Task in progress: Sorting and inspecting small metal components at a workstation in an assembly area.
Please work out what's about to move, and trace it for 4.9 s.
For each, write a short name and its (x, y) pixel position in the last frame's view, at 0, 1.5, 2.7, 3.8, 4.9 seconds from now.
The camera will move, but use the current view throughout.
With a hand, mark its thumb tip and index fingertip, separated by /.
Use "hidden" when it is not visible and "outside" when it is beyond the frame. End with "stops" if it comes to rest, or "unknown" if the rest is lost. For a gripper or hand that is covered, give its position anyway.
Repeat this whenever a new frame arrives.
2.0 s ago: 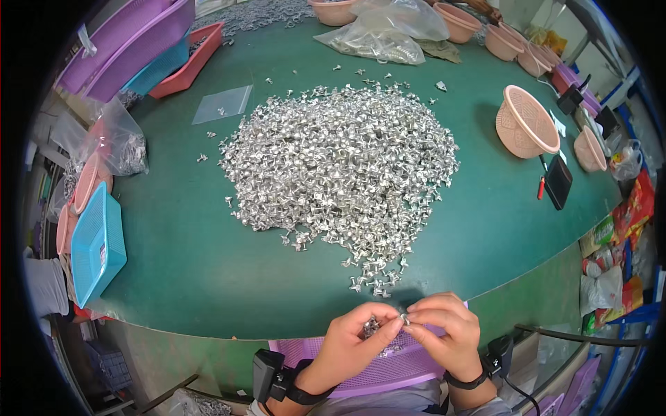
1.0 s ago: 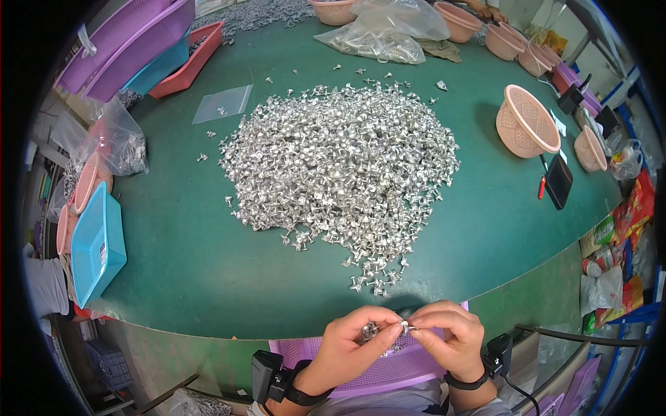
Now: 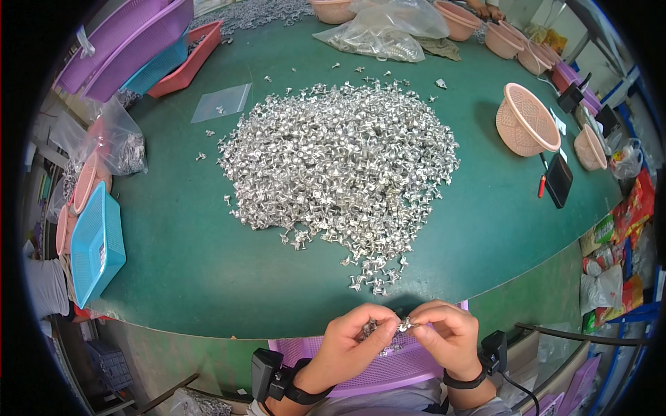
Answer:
left hand: (391, 327)/(394, 321) (395, 331)/(397, 321) (384, 312)/(398, 326) (391, 316)/(393, 305) (392, 330)/(397, 318)
right hand: (411, 332)/(413, 322) (413, 327)/(415, 305) (410, 324)/(408, 312) (401, 330)/(410, 320) (406, 336)/(413, 323)

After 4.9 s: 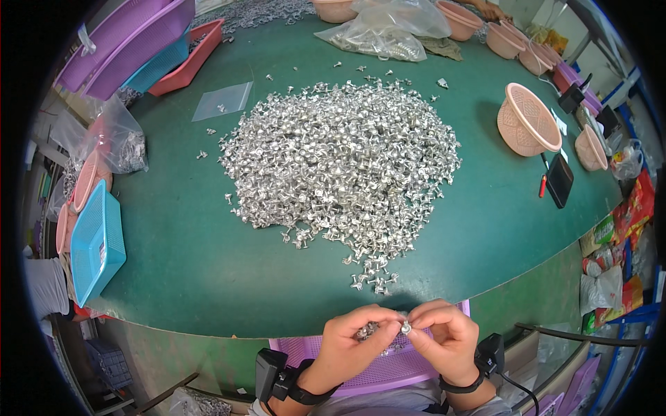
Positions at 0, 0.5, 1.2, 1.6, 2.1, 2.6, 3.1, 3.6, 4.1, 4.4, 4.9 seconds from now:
small silver metal part: (393, 278) (393, 278) (397, 280) (407, 309) (406, 317) (402, 311) (406, 314) hidden hidden hidden hidden
small silver metal part: hidden hidden (386, 291) (386, 291) (386, 291) (386, 291) (386, 291) (388, 293) (404, 315) (406, 318) (403, 322)
left hand: (395, 329)/(399, 317) (387, 317)/(395, 317) (381, 312)/(381, 321) (403, 327)/(402, 316) (400, 330)/(400, 318) (391, 322)/(400, 322) (391, 322)/(404, 321) (380, 318)/(376, 335) (388, 313)/(389, 309) (394, 321)/(394, 317) (390, 320)/(391, 326)
right hand: (408, 335)/(415, 322) (404, 337)/(417, 325) (406, 290)/(407, 275) (410, 317)/(415, 308) (408, 324)/(416, 311) (412, 324)/(416, 305) (414, 327)/(418, 311) (401, 301)/(401, 289) (409, 320)/(414, 313) (411, 326)/(412, 309) (410, 330)/(408, 312)

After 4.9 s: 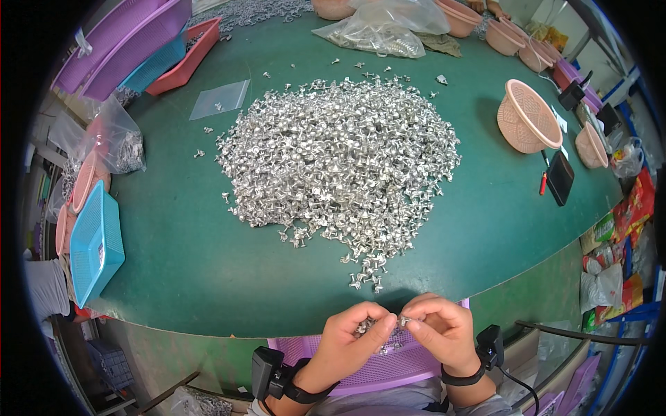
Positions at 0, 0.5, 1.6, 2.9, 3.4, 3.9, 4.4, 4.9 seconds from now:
small silver metal part: hidden hidden hidden (385, 303) (401, 324) stops
cluster of silver metal parts: (395, 235) (395, 235) (392, 263) stops
left hand: (388, 320)/(390, 325) (387, 317)/(392, 330) (381, 322)/(385, 333) (380, 317)/(376, 312) (390, 331)/(389, 321) (393, 335)/(393, 328) (387, 335)/(384, 323) (390, 333)/(387, 319)
right hand: (409, 329)/(407, 312) (407, 325)/(404, 312) (397, 286)/(395, 270) (393, 309)/(396, 297) (404, 334)/(408, 317) (410, 331)/(410, 315) (413, 328)/(407, 315) (416, 330)/(413, 318)

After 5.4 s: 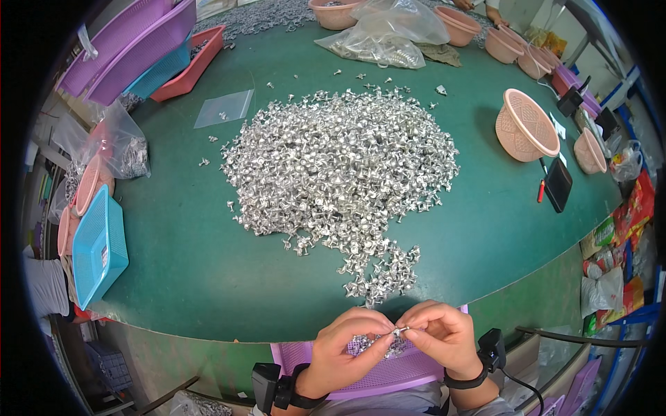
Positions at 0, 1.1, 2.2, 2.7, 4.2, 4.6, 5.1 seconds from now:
small silver metal part: hidden (409, 321) (403, 333) (402, 331) hidden hidden hidden
left hand: (385, 340)/(385, 328) (398, 333)/(397, 317) (399, 341)/(395, 330) (390, 337)/(393, 324) (389, 333)/(393, 327) (390, 331)/(393, 327) (385, 328)/(389, 322)

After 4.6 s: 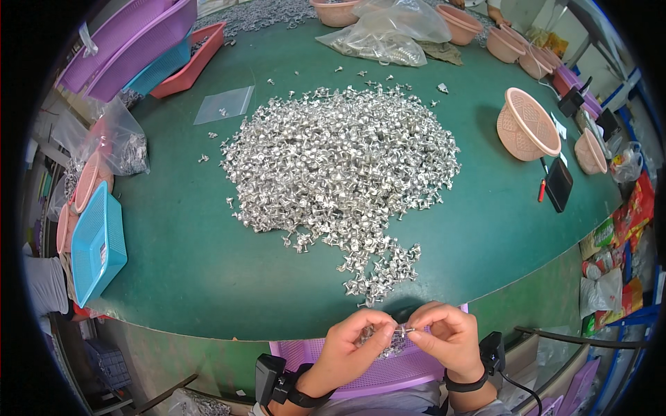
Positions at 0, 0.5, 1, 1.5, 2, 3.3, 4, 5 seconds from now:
small silver metal part: hidden hidden (409, 277) (409, 310) (404, 329) (400, 334) hidden hidden
small silver metal part: hidden hidden hidden hidden hidden hidden (414, 274) (401, 328)
right hand: (411, 338)/(414, 325) (407, 342)/(411, 331) (417, 286)/(422, 280) (415, 321)/(424, 314) (408, 342)/(417, 332) (405, 343)/(411, 331) (421, 282)/(427, 276) (405, 337)/(410, 323)

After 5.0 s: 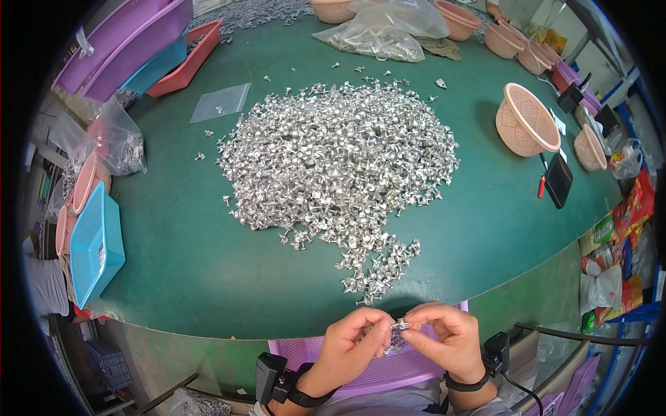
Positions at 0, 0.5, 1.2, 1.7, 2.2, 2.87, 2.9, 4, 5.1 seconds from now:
small silver metal part: hidden hidden hidden hidden (398, 298) (399, 321) (399, 321) hidden hidden
small silver metal part: hidden hidden hidden hidden hidden (391, 300) (391, 300) (390, 299) (401, 325)
left hand: (384, 324)/(390, 323) (387, 328)/(393, 324) (396, 335)/(395, 323) (387, 319)/(396, 320) (382, 320)/(389, 317) (388, 325)/(392, 316) (387, 324)/(392, 316) (374, 316)/(378, 330) (386, 327)/(388, 326)
right hand: (405, 334)/(410, 320) (406, 335)/(410, 316) (413, 334)/(412, 309) (399, 335)/(404, 318) (407, 305)/(413, 295) (408, 333)/(412, 322) (407, 333)/(412, 322) (403, 305)/(407, 295) (404, 331)/(415, 323)

